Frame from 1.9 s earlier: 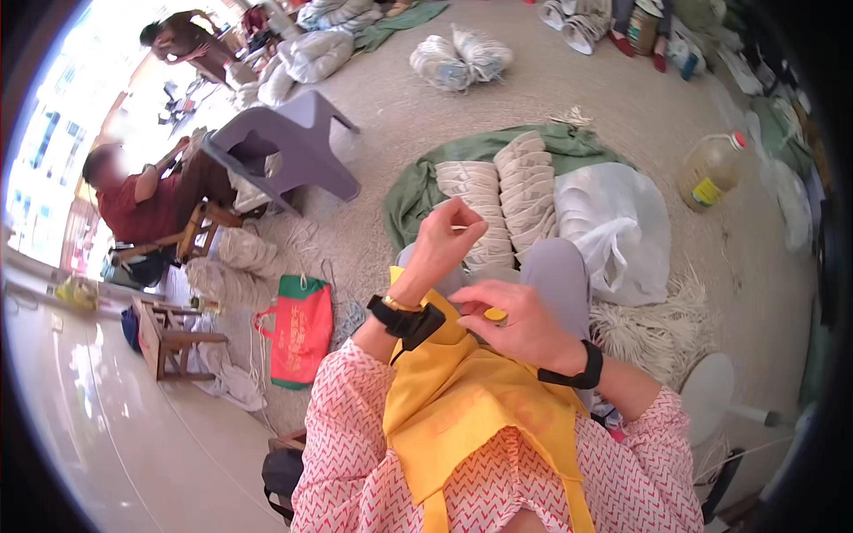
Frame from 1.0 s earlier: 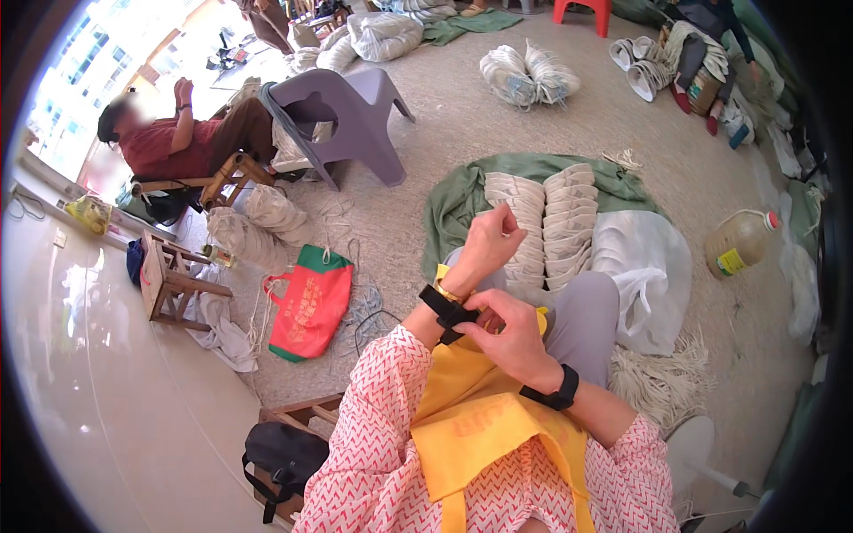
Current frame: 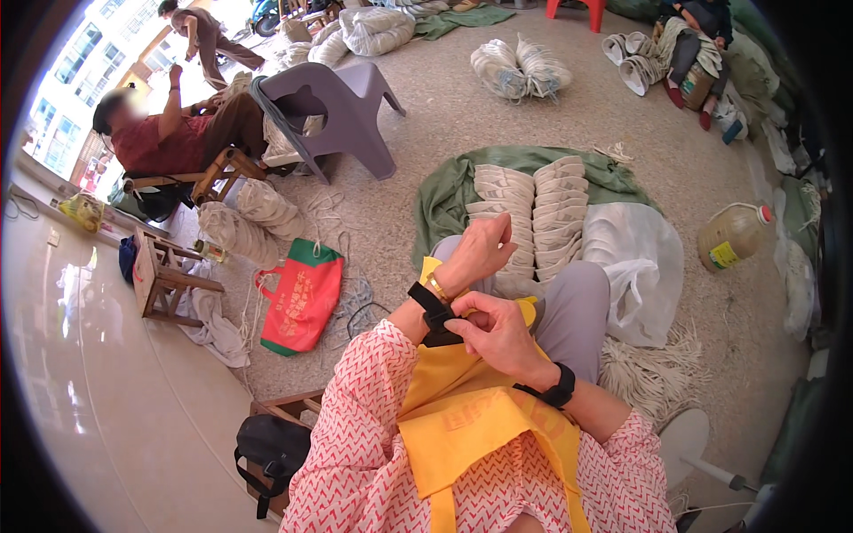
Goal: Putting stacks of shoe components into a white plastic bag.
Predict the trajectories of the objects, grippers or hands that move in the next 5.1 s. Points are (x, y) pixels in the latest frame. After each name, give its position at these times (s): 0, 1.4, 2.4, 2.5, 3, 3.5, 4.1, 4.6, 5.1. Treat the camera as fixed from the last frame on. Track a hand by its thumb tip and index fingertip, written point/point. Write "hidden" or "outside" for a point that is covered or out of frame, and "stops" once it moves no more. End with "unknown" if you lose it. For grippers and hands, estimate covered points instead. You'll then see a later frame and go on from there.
white plastic bag: (633, 270) (633, 270) (638, 260) (637, 262) (632, 262) (644, 253) (639, 248) (643, 245) (645, 244)
left hand: (511, 246)/(502, 237) (480, 239)/(471, 241) (595, 254)/(584, 240) (593, 256)/(582, 243) (592, 242)/(590, 239) (615, 244)/(611, 244) (614, 259)/(612, 258) (616, 253)/(610, 253) (614, 246)/(605, 247)
right hand: (447, 325)/(453, 320) (459, 311)/(462, 305) (585, 270)/(580, 262) (584, 270)/(579, 263) (637, 262)/(633, 262) (607, 299)/(623, 277) (598, 295)/(603, 278) (608, 285)/(611, 274) (618, 294)/(624, 275)

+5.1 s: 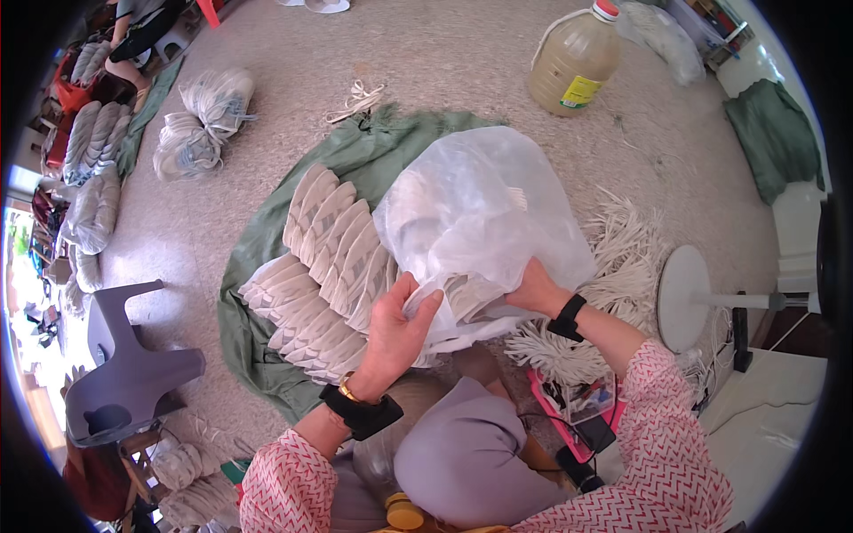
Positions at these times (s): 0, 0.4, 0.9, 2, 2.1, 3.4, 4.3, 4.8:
white plastic bag: (480, 220) (476, 221) (478, 225) (520, 223) (520, 223) (520, 223) (504, 209) (501, 219)
stack of beige shoe uppers: (473, 293) (478, 291) (478, 294) (500, 339) (496, 334) (387, 302) (380, 300) (376, 294)
left hand: (437, 294)/(426, 303) (427, 291)/(414, 302) (418, 291)/(402, 302) (427, 351)/(407, 352) (438, 365)/(420, 367) (380, 327)/(370, 307) (377, 340)/(355, 311) (372, 331)/(351, 305)
right hand: (496, 289)/(484, 261) (506, 293)/(494, 262) (518, 292)/(505, 267) (549, 354)/(537, 320) (543, 351)/(531, 317) (435, 360)/(428, 316) (433, 220)/(431, 205) (465, 310)/(465, 268)

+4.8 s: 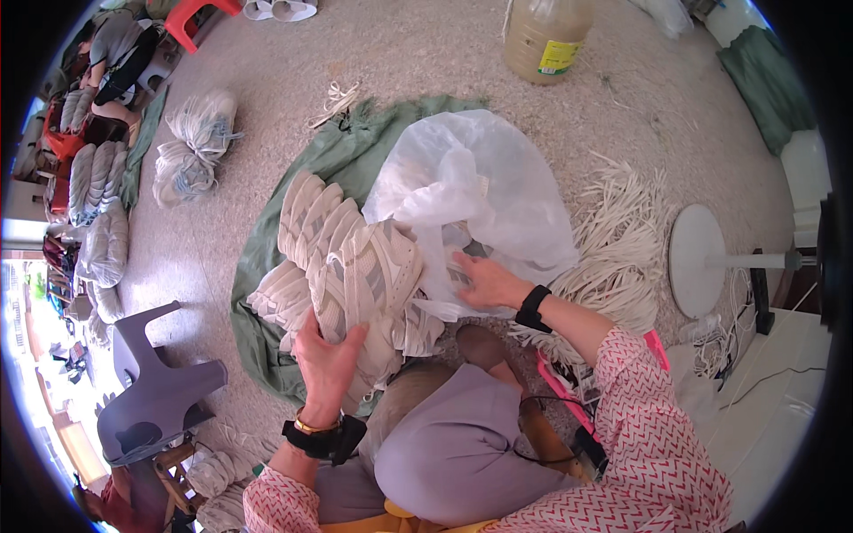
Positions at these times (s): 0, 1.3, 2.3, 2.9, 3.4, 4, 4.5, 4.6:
white plastic bag: (473, 203) (443, 211) stops
stack of beige shoe uppers: (364, 290) (373, 270) (401, 291) (342, 294) (268, 332) (170, 344) (147, 410) (164, 431)
small stack of beige shoe uppers: hidden (446, 214) (538, 234) (535, 251) (508, 298) (272, 196) (173, 303) (183, 334)
left hand: (360, 327)/(340, 303) (372, 314)/(355, 295) (398, 337)/(374, 301) (353, 332)/(331, 294) (289, 355)/(268, 313) (207, 360)/(186, 338) (174, 420)/(161, 411) (191, 438)/(176, 429)
right hand: (463, 296)/(460, 253) (450, 225)/(439, 192) (578, 264)/(569, 232) (609, 221)/(584, 188) (593, 277)/(590, 236) (287, 201)/(284, 180) (174, 340)/(163, 324) (186, 361)/(174, 349)

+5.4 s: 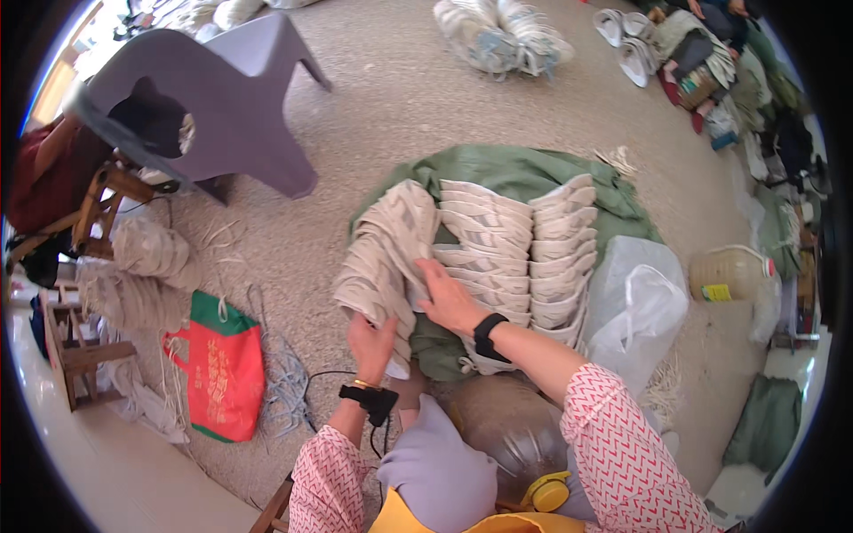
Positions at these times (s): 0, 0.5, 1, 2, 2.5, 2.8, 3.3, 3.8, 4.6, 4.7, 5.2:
stack of laced beige shoe uppers: (564, 229) (564, 229) (564, 229) (564, 244) (571, 261) (569, 261) (569, 262) (578, 266) (581, 257) (584, 246) (575, 245)
left hand: (394, 321)/(374, 313) (380, 350)/(365, 352) (468, 305)/(445, 300) (542, 307)/(521, 290) (538, 310)/(525, 294) (537, 310)/(523, 294) (537, 309)/(524, 294) (535, 312)/(524, 294) (540, 293)/(525, 273) (544, 280)/(527, 261) (535, 267)/(526, 248)
right hand: (424, 302)/(421, 260) (529, 341)/(521, 309) (604, 331)/(616, 304) (580, 250)/(566, 214) (591, 267)/(577, 233) (581, 269)/(573, 238) (579, 270)/(570, 248) (587, 271)/(584, 252) (594, 264)/(596, 243) (600, 258)/(603, 237) (591, 257)/(597, 237)

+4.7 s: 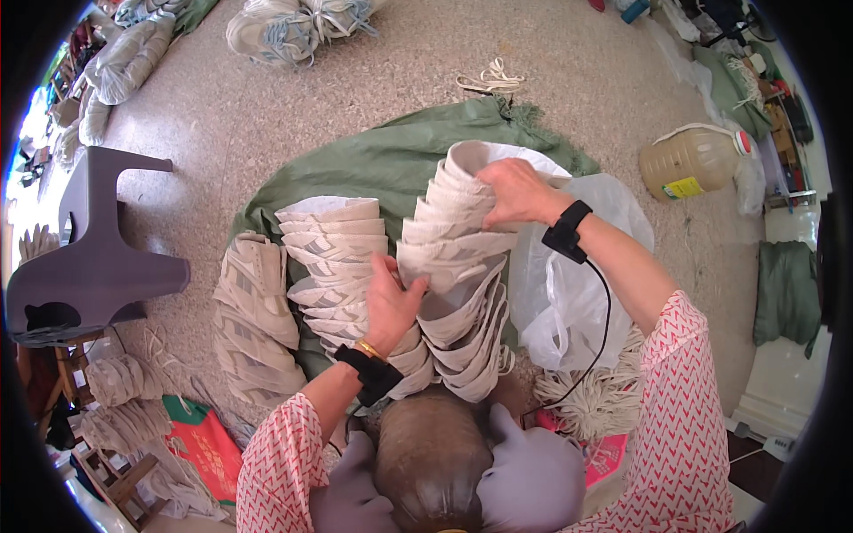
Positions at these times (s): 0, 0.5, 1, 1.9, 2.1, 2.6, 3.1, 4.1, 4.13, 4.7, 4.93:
white plastic bag: (576, 277) (576, 277) (576, 277) (576, 277) (576, 277) (632, 267) (641, 286) (619, 264) (618, 262) (595, 257) (601, 253)
stack of laced beige shoe uppers: (460, 217) (449, 219) (451, 235) (677, 211) (678, 334) (614, 380) (597, 318) (564, 250) (559, 241) (541, 221) (541, 221)
left hand: (424, 278)/(394, 265) (408, 266)/(385, 251) (408, 273)/(388, 244) (538, 328)/(520, 297) (534, 283)/(506, 254) (564, 301)/(556, 291) (609, 391)/(624, 370) (589, 399)/(591, 392) (586, 398)/(587, 394) (552, 409)/(530, 382) (463, 362)/(448, 320)
right hand: (489, 222)/(484, 193) (478, 224)/(480, 193) (473, 259)/(472, 220) (682, 251)/(690, 214) (681, 351)/(691, 317) (618, 384)/(614, 353) (594, 338)/(591, 322) (566, 274)/(561, 261) (561, 264)/(556, 251) (582, 302)/(579, 293) (554, 384)/(544, 378)

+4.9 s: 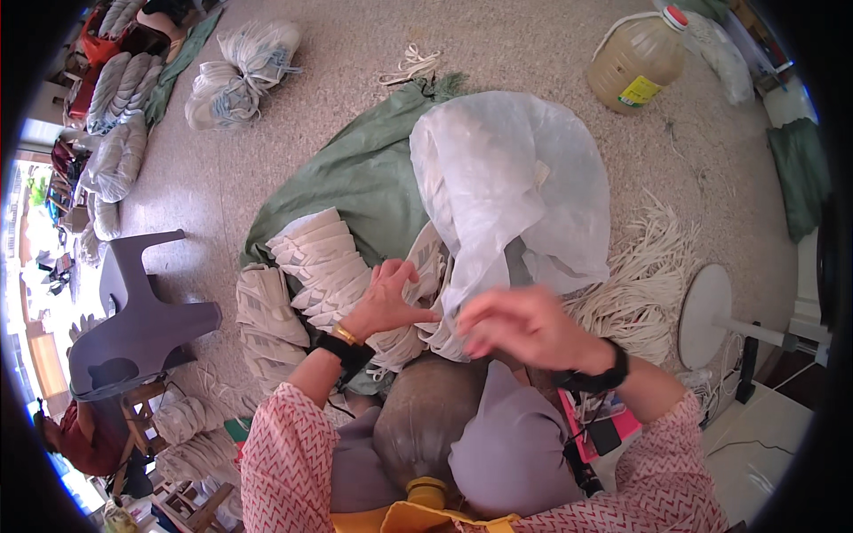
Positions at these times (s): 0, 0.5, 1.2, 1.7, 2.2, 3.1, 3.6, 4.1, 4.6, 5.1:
white plastic bag: (507, 193) (507, 193) (507, 193) (507, 193) (507, 193) (568, 172) (570, 172) (571, 184) (520, 199) (518, 206)
stack of laced beige shoe uppers: (433, 286) (451, 290) (433, 305) (523, 229) (657, 274) (581, 243) (579, 242) (536, 250) (514, 260) hidden
left hand: (436, 322)/(417, 288) (460, 330)/(436, 290) (417, 332)/(419, 291) (368, 250)/(363, 237) (521, 273)/(495, 265) (509, 233)/(510, 235) (513, 235)/(512, 237) (518, 255)/(514, 254) (519, 299)/(520, 286) (503, 316)/(507, 301)
right hand: (485, 324)/(475, 320) (463, 270)/(436, 254) (459, 299)/(449, 286) (558, 284)/(564, 234) (661, 299)/(664, 283) (589, 248)/(592, 235) (589, 247)/(601, 242) (523, 257)/(536, 260) (482, 283)/(484, 288) (467, 290)/(462, 283)

